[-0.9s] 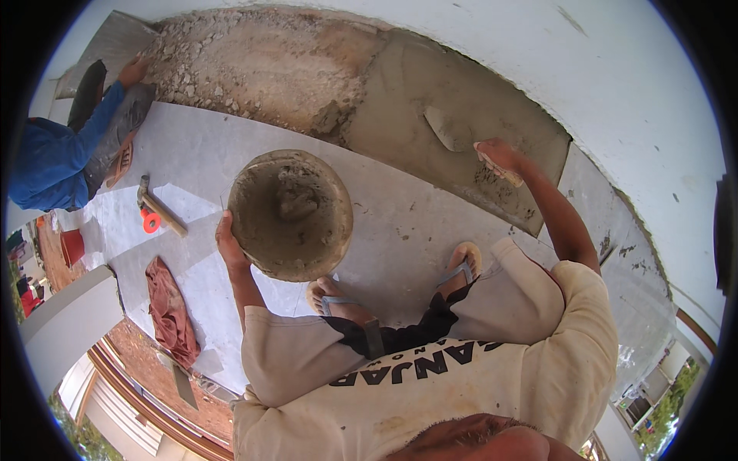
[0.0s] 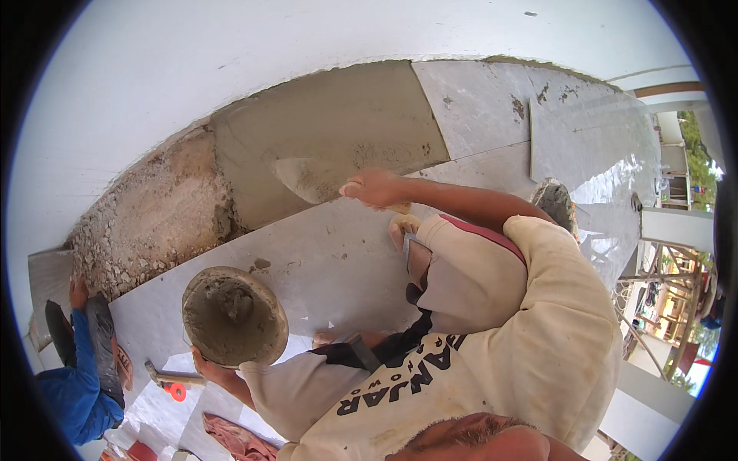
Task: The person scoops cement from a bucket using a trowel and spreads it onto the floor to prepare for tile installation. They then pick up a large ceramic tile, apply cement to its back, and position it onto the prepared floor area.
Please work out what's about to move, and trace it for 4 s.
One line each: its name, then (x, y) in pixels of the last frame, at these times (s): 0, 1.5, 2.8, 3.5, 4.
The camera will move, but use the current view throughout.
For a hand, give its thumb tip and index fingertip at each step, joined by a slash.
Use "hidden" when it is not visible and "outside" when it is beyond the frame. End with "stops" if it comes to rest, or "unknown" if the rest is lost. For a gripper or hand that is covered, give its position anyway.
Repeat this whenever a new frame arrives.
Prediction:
trowel with wooden handle: (329, 186) (546, 246) stops
large gray ceramic tile: (582, 141) (573, 160) (558, 153) (564, 146) (582, 125)
left hand: (192, 350)/(202, 338) (460, 88)/(449, 88) (516, 131)/(510, 135) (512, 109)/(508, 118) (516, 95)/(511, 107)
right hand: (345, 191)/(359, 199) (568, 197)/(563, 200) (572, 200)/(564, 204) (573, 197)/(570, 196) (608, 197)/(604, 192)

